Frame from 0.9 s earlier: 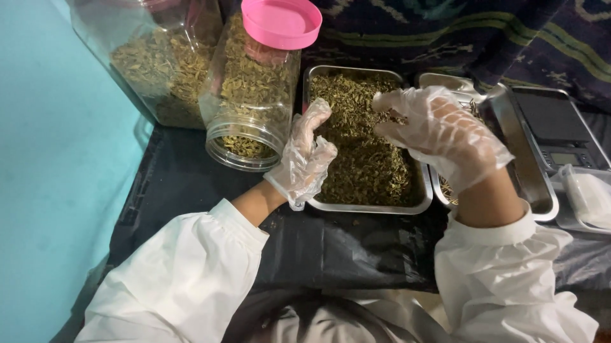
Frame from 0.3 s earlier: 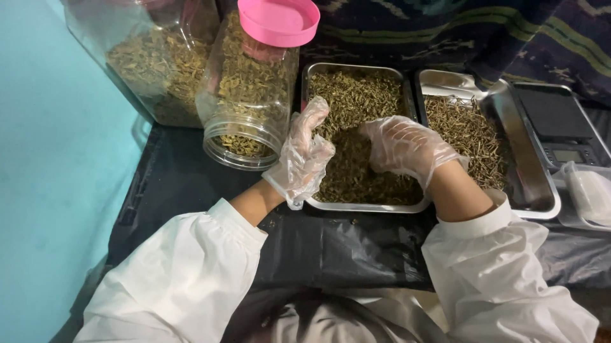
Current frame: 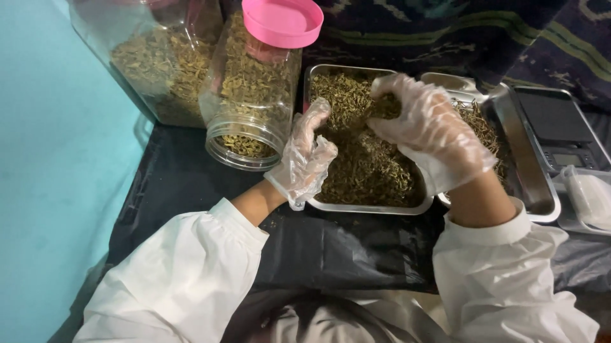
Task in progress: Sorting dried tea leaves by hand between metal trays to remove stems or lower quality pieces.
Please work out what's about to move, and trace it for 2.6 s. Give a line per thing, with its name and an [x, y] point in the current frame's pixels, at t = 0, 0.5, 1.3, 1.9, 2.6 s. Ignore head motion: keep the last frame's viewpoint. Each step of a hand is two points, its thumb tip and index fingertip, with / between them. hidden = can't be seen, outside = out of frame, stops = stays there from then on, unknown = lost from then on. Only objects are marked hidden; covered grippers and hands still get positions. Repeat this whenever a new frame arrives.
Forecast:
handful of dried tea leaves: [385, 107] [392, 115] [390, 120] [389, 123] hidden
left hand: [332, 144]/[326, 109] [323, 132]/[319, 124] [338, 148]/[322, 108] [330, 145]/[327, 112] [332, 147]/[326, 111]
right hand: [376, 126]/[371, 92] [385, 112]/[386, 109] [355, 150]/[349, 145] [393, 123]/[382, 123] [436, 103]/[429, 109]

